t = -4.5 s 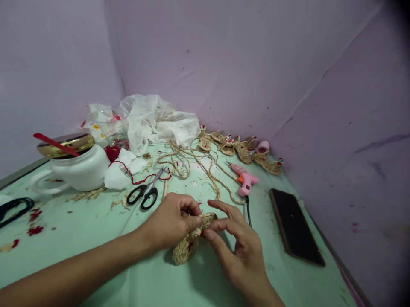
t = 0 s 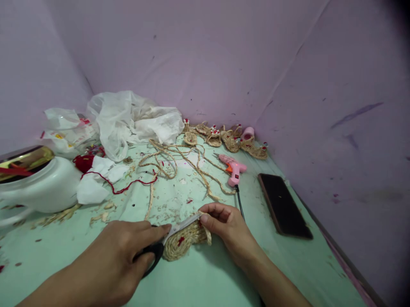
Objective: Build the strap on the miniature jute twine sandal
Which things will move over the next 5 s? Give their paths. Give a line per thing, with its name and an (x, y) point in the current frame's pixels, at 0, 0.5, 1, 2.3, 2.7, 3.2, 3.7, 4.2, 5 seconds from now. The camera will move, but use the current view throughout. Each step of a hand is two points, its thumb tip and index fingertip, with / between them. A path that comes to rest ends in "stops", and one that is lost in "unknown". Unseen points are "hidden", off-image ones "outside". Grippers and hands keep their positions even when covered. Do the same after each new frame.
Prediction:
miniature jute twine sandal: (185, 238) (180, 243) (180, 237) (185, 223) (183, 223) (183, 225) (181, 220) (186, 218) (203, 233)
black-handled scissors: (164, 240) (158, 248) (151, 257) (169, 250) (171, 246) (170, 252) (181, 249) (136, 204) (125, 210)
right hand: (198, 218)/(199, 215) (194, 223)/(195, 217) (193, 221)/(195, 217) (199, 214)/(203, 211) (200, 214)/(204, 211) (198, 217)/(202, 214) (197, 219)/(203, 216) (204, 208)/(206, 200) (207, 213)/(207, 219)

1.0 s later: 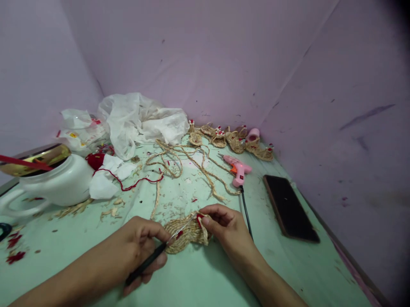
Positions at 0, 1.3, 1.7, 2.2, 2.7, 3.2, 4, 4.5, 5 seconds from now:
miniature jute twine sandal: (185, 233) (190, 220) (189, 220) (188, 222) (186, 217) (191, 215) (208, 229) (207, 230) (210, 238)
black-handled scissors: (159, 250) (175, 244) (177, 241) (177, 246) (187, 244) (143, 200) (133, 205) stops
left hand: (172, 249)/(173, 253) (170, 258)/(176, 258) (167, 258)/(175, 253) (183, 262)/(182, 282) (194, 255)/(191, 268) (140, 212)/(144, 202) (205, 223)/(203, 237) (209, 212)/(203, 211) (206, 210)/(201, 215)
right hand: (198, 218)/(200, 214) (204, 212)/(208, 209) (205, 212)/(208, 209) (203, 215)/(207, 212) (202, 217)/(208, 214) (208, 206)/(211, 199) (213, 210)/(212, 217) (221, 200)/(213, 205) (218, 199)/(212, 210)

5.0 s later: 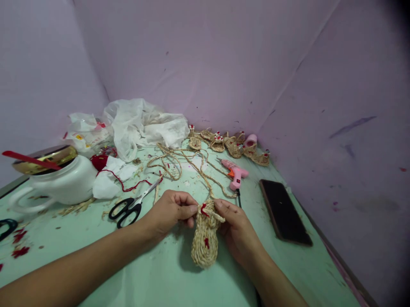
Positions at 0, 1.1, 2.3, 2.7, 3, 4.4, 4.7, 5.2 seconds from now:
miniature jute twine sandal: (206, 236) (208, 232) (195, 235) (207, 228) (207, 222) (197, 231) (195, 236) (205, 216)
left hand: (202, 210)/(198, 215) (197, 205)/(193, 204) (194, 219)/(195, 224) (200, 218)/(200, 229) (197, 222)/(197, 229) (200, 216)/(198, 203) (202, 219)/(203, 224) (201, 207)/(203, 204)
right hand: (214, 200)/(208, 211) (205, 214)/(206, 207) (198, 231)/(203, 196) (204, 217)/(207, 214) (202, 222)/(203, 215) (208, 209)/(205, 201) (206, 209)/(207, 201) (210, 206)/(212, 197)

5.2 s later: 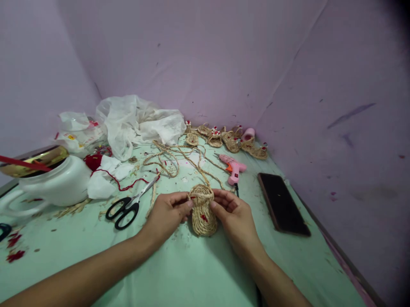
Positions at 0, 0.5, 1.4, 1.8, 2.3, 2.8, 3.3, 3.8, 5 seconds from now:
miniature jute twine sandal: (203, 211) (202, 214) (203, 221) (203, 224) (204, 222) (199, 228) (198, 229) (199, 237) (196, 234)
left hand: (198, 203)/(201, 200) (194, 204)/(194, 201) (200, 205)/(197, 202) (200, 205)/(197, 205) (203, 208)/(197, 201) (200, 207)/(197, 208) (197, 206)/(199, 206) (194, 218)/(198, 216) (187, 212)/(187, 211)
right hand: (207, 202)/(210, 193) (206, 203)/(209, 194) (202, 203)/(211, 189) (202, 208)/(208, 192) (204, 203)/(209, 190) (204, 205)/(208, 201) (204, 208)/(212, 208) (201, 216)/(205, 214) (205, 206)/(200, 206)

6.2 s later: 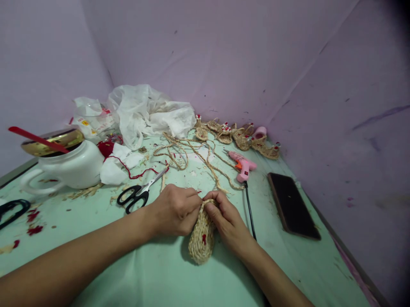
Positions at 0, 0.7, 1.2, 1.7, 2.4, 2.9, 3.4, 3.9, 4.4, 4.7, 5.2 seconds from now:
miniature jute twine sandal: (202, 234) (207, 225) (204, 223) (204, 223) (203, 218) (208, 211) (210, 208) stops
left hand: (196, 206)/(193, 215) (206, 214)/(201, 224) (209, 205)/(204, 215) (206, 204)/(202, 196) (199, 194)/(200, 193) (206, 197)/(201, 191) (200, 190)/(200, 188) (201, 194)/(202, 193) (200, 196)/(199, 195) (199, 194)/(200, 196) (203, 192)/(200, 195)
right hand: (207, 203)/(205, 204) (212, 200)/(216, 194) (213, 205)/(210, 201) (213, 204)/(216, 212) (211, 204)/(216, 195) (217, 194)/(220, 192) (213, 196)/(221, 190) (214, 195)/(222, 192) (214, 197)/(222, 194) (214, 198)/(223, 194) (219, 194)/(224, 194)

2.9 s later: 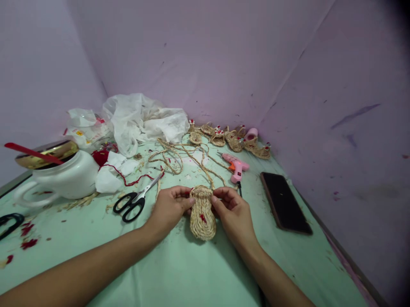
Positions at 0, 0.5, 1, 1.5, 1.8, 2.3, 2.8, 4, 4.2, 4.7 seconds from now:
left hand: (200, 200)/(196, 194) (194, 193)/(195, 191) (195, 197)/(196, 196) (194, 199)/(194, 198) (194, 197)/(195, 199) (197, 195)/(195, 198) (196, 193)/(192, 194) (191, 193)/(189, 193) stops

